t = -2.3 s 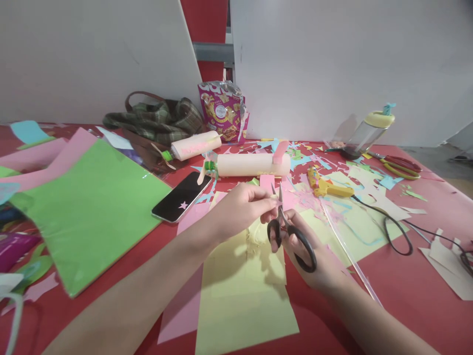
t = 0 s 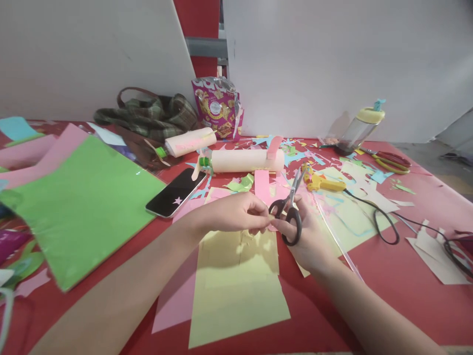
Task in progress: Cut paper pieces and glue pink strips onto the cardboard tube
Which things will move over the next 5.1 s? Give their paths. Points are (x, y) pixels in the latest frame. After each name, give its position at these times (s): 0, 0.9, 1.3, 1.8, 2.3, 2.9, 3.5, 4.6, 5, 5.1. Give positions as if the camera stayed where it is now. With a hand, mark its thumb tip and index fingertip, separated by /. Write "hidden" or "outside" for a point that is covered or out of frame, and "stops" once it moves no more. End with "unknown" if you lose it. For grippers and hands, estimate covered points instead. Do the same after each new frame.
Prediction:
black-handled scissors: (289, 205) (276, 213) (267, 218) (276, 224) (275, 226) (275, 230) stops
small pink paper star: (271, 218) (260, 223) (248, 209) (254, 196) (258, 199) (259, 204) stops
left hand: (272, 222)/(261, 236) (260, 223)/(258, 241) (247, 211)/(245, 226) (252, 192)/(247, 206) (257, 199)/(248, 213) (257, 205)/(254, 219) (257, 207)/(256, 220) (260, 206)/(258, 218) (258, 205)/(254, 219) (259, 206)/(253, 220)
right hand: (275, 222)/(288, 209) (263, 228)/(277, 214) (267, 225)/(272, 222) (287, 229)/(278, 223) (283, 234)/(278, 228) (281, 238)/(278, 234) (281, 240)/(277, 234) (284, 243)/(278, 234) stops

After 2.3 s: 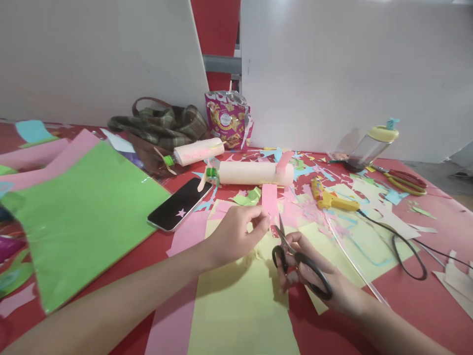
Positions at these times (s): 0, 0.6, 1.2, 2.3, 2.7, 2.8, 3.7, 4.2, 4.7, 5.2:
black-handled scissors: (290, 252) (289, 257) (288, 258) (289, 259) (290, 261) (290, 261) (288, 257) (285, 257) (284, 259) (284, 261)
small pink paper star: (271, 220) (271, 225) (273, 228) (274, 229) (272, 228) (272, 228) (274, 228) (275, 229) (277, 231) (278, 233)
left hand: (269, 219)/(259, 234) (269, 226)/(265, 242) (269, 228)/(267, 242) (272, 228)/(269, 240) (271, 227)/(265, 242) (271, 227)/(264, 243) (272, 229)/(264, 248) (274, 230)/(268, 247) (276, 232)/(270, 251) (274, 233)/(268, 252)
right hand: (299, 264)/(292, 255) (298, 270)/(292, 261) (297, 271)/(291, 261) (302, 276)/(292, 262) (300, 276)/(292, 263) (299, 276)/(292, 263) (297, 272)/(289, 260) (293, 268)/(287, 259) (287, 267)/(282, 262) (282, 268)/(282, 264)

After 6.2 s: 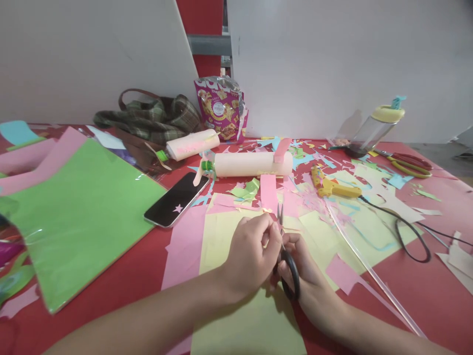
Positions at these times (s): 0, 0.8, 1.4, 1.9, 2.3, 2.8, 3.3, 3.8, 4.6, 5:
black-handled scissors: (284, 251) (306, 230) (305, 232) (304, 234) (302, 235) (301, 238) (301, 239) (302, 238) (305, 243) (305, 244)
small pink paper star: (279, 226) (285, 241) (285, 247) (283, 250) (283, 251) (281, 254) stops
tiny yellow paper cutout: hidden (280, 236) (241, 216) (226, 218) (207, 213) (213, 210) hidden hidden hidden hidden
small yellow paper rectangle: hidden hidden hidden hidden hidden hidden hidden hidden (261, 226) (271, 242)
left hand: (274, 226)/(269, 245) (283, 244)/(283, 257) (240, 216)/(231, 225) (223, 220)/(211, 222) (204, 214)/(192, 220) (216, 208)/(206, 218) (228, 238)/(221, 231) (231, 264)/(229, 245) (254, 224)/(256, 220) (266, 235)/(265, 229)
right hand: (280, 257)/(283, 253) (288, 245)/(305, 228) (289, 246)/(305, 232) (287, 251)/(304, 234) (287, 250)/(301, 234) (286, 251)/(300, 236) (286, 252)/(300, 237) (286, 252)/(302, 237) (288, 254)/(305, 240) (288, 255)/(306, 241)

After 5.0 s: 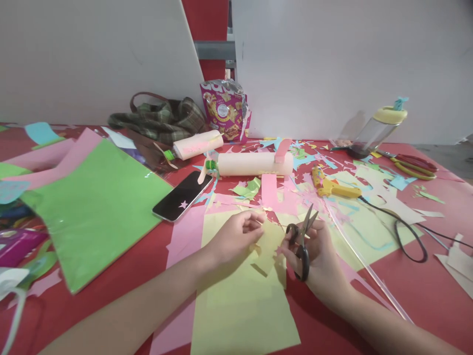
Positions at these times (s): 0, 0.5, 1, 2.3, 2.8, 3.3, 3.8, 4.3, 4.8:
black-handled scissors: (301, 240) (301, 240) (296, 245) (293, 244) (284, 246) (284, 248) stops
small pink paper star: (279, 249) (281, 247) (282, 247) (279, 240) (256, 210) (260, 220) (264, 225) (264, 223) (269, 217)
small yellow paper rectangle: (269, 238) (274, 232) (277, 234) (271, 223) (251, 196) (262, 208) (266, 212) (267, 210) (273, 203)
left hand: (265, 231)/(264, 225) (275, 240)/(265, 240) (284, 245)/(262, 247) (277, 232)/(264, 235) (252, 204)/(247, 204) (262, 216)/(258, 206) (266, 221)/(262, 208) (266, 219)/(259, 198) (270, 215)/(268, 187)
right hand: (284, 249)/(302, 236) (288, 246)/(303, 233) (285, 248)/(298, 233) (283, 250)/(294, 236) (282, 249)/(288, 247) (280, 250)/(288, 250) (280, 252)/(287, 251) (281, 254)/(290, 252) (286, 252)/(293, 248)

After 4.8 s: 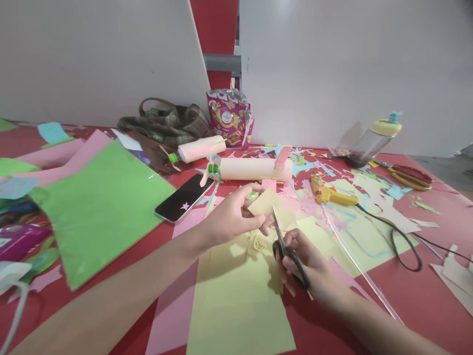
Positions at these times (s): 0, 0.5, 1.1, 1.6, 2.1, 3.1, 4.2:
black-handled scissors: (285, 250) (287, 248) (276, 259) (274, 261) (271, 269) (270, 279) (270, 275)
small pink paper star: (268, 220) (271, 217) (251, 229) (245, 238) (238, 249) (235, 264) (238, 258)
small yellow paper rectangle: (272, 207) (278, 207) (261, 221) (255, 229) (252, 239) (248, 255) (252, 253)
left hand: (269, 218)/(267, 192) (271, 214)/(278, 189) (253, 230)/(269, 217) (245, 237)/(266, 230) (237, 252)/(260, 247) (234, 270)/(252, 265) (238, 262)/(256, 260)
right hand: (284, 255)/(290, 251) (286, 255)/(295, 251) (274, 272)/(290, 270) (272, 276)/(289, 272) (270, 287)/(297, 278) (268, 297)/(294, 283) (268, 292)/(292, 281)

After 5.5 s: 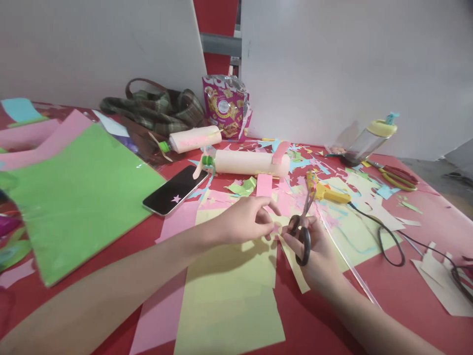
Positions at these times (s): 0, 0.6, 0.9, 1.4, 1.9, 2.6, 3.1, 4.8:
black-handled scissors: (302, 224) (300, 229) (297, 228) (287, 237) (286, 236) (288, 233) (285, 236) (284, 236)
small pink paper star: (277, 229) (283, 234) (281, 234) (278, 236) (276, 238) (269, 200) (272, 205) (268, 209)
left hand: (280, 228)/(280, 219) (288, 235)/(282, 231) (288, 236)/(283, 234) (275, 242)/(269, 252) (268, 248)/(260, 262) (272, 196)/(262, 212) (274, 201)/(260, 216) (268, 209)/(262, 222)
right hand: (286, 234)/(304, 232) (282, 238)/(302, 232) (281, 238)/(299, 231) (279, 250)/(291, 237) (278, 249)/(292, 235) (286, 244)/(289, 236) (295, 253)/(285, 240) (311, 247)/(286, 245)

